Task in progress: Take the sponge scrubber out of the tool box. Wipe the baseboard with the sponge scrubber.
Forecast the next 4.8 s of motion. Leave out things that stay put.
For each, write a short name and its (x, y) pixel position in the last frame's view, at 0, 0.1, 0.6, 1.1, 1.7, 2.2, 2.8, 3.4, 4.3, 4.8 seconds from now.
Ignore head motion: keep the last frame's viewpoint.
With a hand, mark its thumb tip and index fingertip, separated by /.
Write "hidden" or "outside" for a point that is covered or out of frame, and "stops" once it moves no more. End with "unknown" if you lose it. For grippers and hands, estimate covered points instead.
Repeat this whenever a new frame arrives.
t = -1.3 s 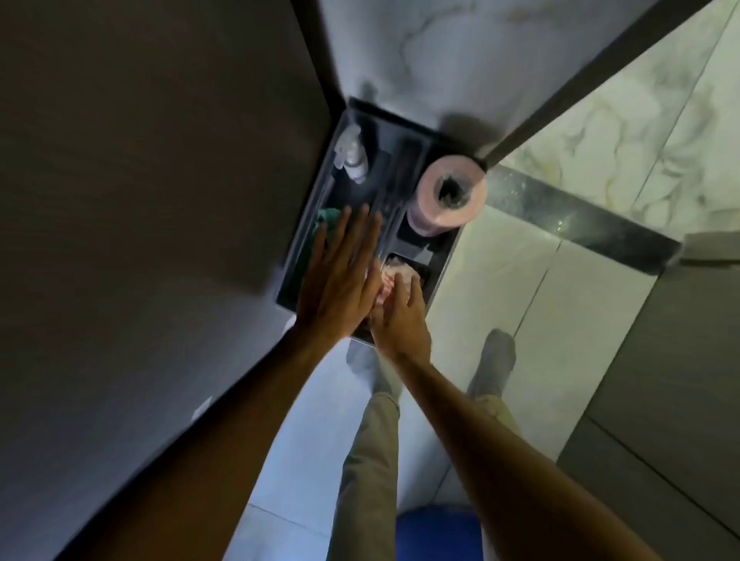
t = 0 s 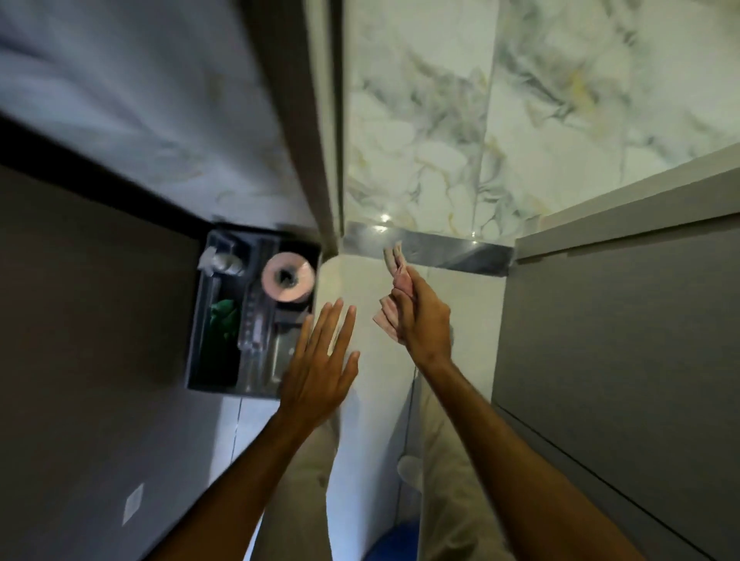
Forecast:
pink and white sponge scrubber: (393, 295) (425, 267) (413, 243) (359, 237) (364, 238) (362, 240) (378, 257) (407, 251) (412, 258) (443, 265)
left hand: (359, 347)/(350, 309) (389, 326)/(377, 292) (393, 288)/(383, 269) (370, 287)/(359, 271) (370, 283)/(357, 268) (369, 283)/(358, 267) (379, 286)/(367, 268) (375, 286)/(363, 268) (380, 287)/(371, 269) (399, 288)/(394, 268)
right hand: (416, 278)/(408, 269) (437, 256)/(425, 255) (418, 231)/(412, 235) (360, 243)/(358, 226) (365, 250)/(363, 231) (365, 255)/(365, 236) (379, 268)/(381, 250) (400, 256)/(407, 239) (410, 269)/(412, 251) (439, 269)/(449, 255)

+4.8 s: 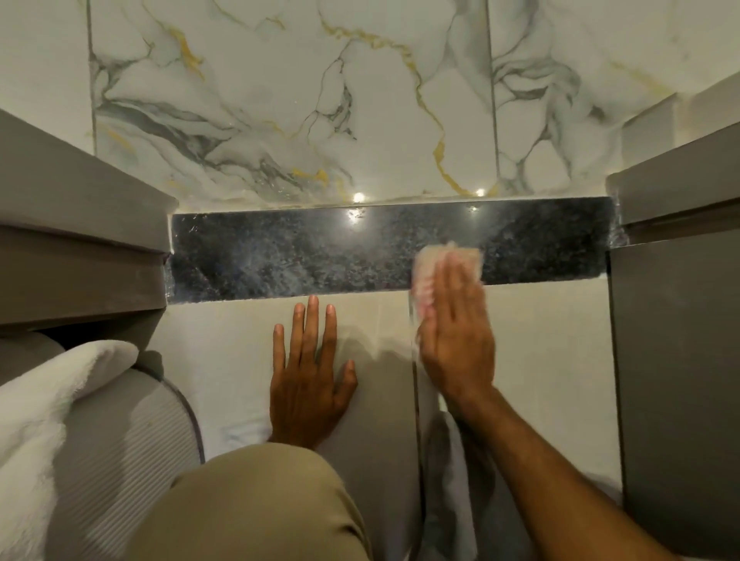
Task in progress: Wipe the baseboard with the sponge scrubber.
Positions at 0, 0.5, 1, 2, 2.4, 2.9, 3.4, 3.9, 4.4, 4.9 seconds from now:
pink and white sponge scrubber: (446, 279) (533, 228) (569, 225) (386, 203) (349, 250) (299, 274) (305, 260) (259, 243) (288, 237) (313, 320)
left hand: (347, 357)/(325, 309) (366, 351)/(344, 302) (365, 351)/(342, 303) (314, 362)/(285, 322) (296, 369)/(259, 332) (283, 390)/(247, 355) (273, 386)/(236, 353) (272, 384)/(228, 353) (272, 385)/(225, 356) (274, 385)/(229, 352)
right hand: (438, 291)/(456, 249) (507, 232)/(552, 198) (536, 230)/(578, 199) (358, 219)/(373, 169) (335, 275)/(329, 224) (293, 309)/(282, 257) (296, 279)/(287, 232) (259, 279)/(247, 237) (272, 269)/(271, 218) (333, 364)/(313, 319)

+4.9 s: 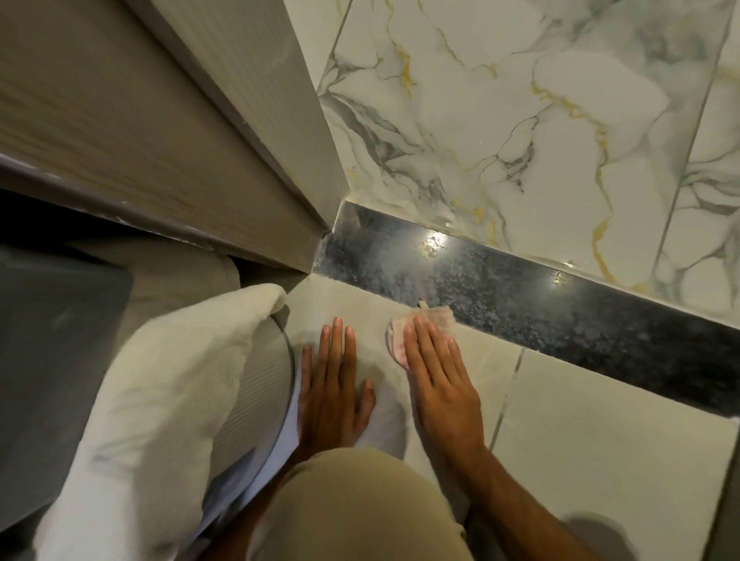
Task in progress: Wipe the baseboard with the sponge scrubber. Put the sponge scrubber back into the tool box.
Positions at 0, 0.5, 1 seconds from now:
pink and white sponge scrubber: (421, 335) (578, 413) hidden
left hand: (366, 376)/(342, 332) (405, 527)/(371, 395) unknown
right hand: (422, 382)/(423, 335) (591, 481)/(585, 375) unknown

